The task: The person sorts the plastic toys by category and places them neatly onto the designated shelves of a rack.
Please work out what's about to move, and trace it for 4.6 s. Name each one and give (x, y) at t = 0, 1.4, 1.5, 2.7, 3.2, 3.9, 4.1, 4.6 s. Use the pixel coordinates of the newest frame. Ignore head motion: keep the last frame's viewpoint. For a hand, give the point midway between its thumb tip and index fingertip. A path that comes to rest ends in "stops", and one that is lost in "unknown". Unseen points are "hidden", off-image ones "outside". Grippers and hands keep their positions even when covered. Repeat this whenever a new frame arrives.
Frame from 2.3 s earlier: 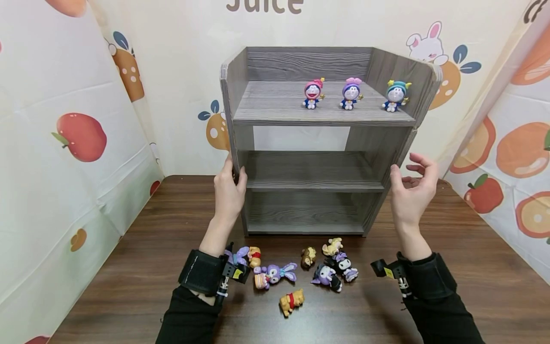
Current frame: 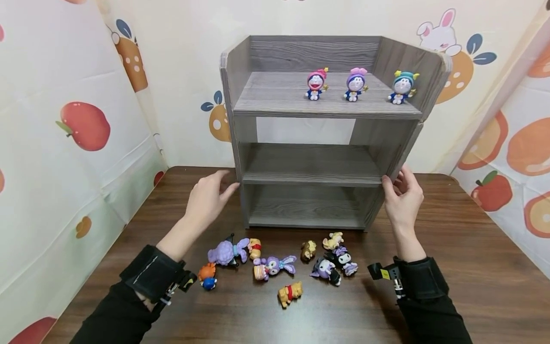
left hand: (233, 179) (210, 277) (210, 276) (216, 281) (208, 290) (216, 287) (213, 289) (212, 292)

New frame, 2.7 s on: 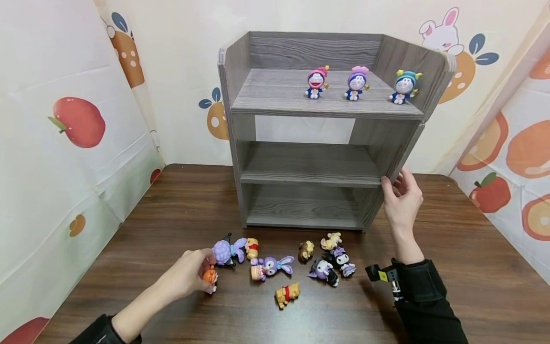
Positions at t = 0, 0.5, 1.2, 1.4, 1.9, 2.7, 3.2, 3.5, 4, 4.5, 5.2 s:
Doraemon figure with orange crab hat: (210, 279) (208, 284) (205, 283) (206, 284) (206, 284) (240, 246) (259, 184) (263, 154) (270, 96) (270, 75) (271, 79)
left hand: (212, 282) (205, 291) (213, 288) (210, 290) (208, 293) (244, 243) (264, 183) (268, 151) (273, 93) (269, 69) (266, 76)

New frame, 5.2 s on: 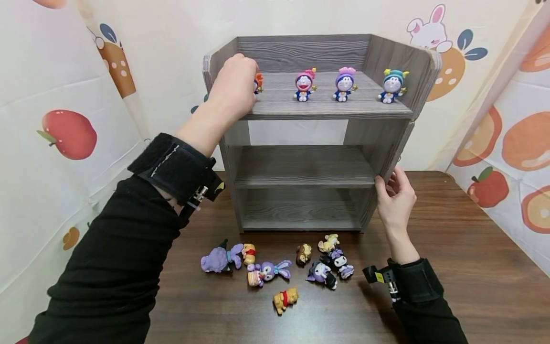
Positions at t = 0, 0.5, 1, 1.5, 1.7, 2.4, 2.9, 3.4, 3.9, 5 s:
Winnie the Pooh figure in red shirt: (285, 300) (285, 300) (285, 300) (285, 300) (285, 300) (285, 300) (285, 300) hidden hidden (285, 248)
left hand: (253, 81) (252, 76) (251, 71) (258, 69) (264, 95) (294, 234) (295, 286) (296, 311) (291, 305) (292, 250)

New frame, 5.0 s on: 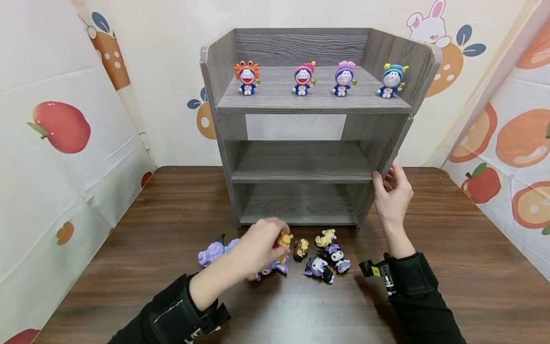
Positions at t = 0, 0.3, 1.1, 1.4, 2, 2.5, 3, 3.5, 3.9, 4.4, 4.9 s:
Winnie the Pooh figure in red shirt: (283, 244) (276, 217) (263, 169) (259, 160) (256, 156) stops
left hand: (290, 245) (283, 216) (266, 166) (262, 155) (257, 151) (256, 151) (259, 149) (270, 181) (270, 217) (254, 246) (249, 253)

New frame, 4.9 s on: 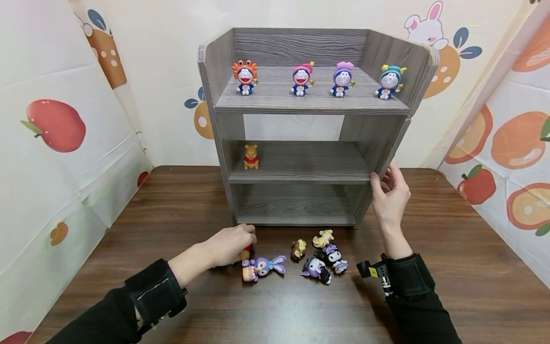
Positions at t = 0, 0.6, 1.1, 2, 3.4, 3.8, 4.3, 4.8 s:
Winnie the Pooh figure hugging a pink item: (246, 251) (247, 253) (248, 249) (249, 238) (254, 235) (265, 222) (289, 191) (294, 164)
left hand: (247, 254) (244, 256) (246, 254) (251, 238) (254, 238) (266, 220) (291, 189) (297, 163)

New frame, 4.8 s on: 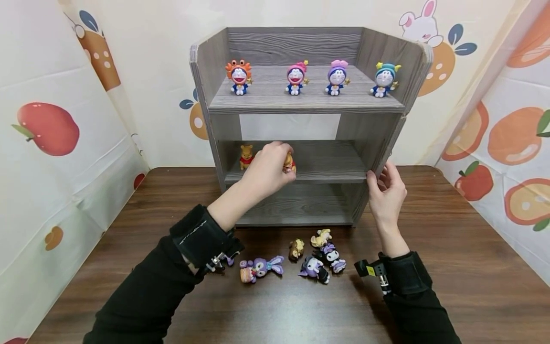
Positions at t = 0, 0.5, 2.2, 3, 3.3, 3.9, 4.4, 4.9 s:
left hand: (293, 163) (293, 161) (273, 142) (213, 154) (219, 159) (224, 164) stops
right hand: (377, 164) (377, 164) (377, 164) (376, 164) (377, 164) (378, 163) (393, 158) (346, 177)

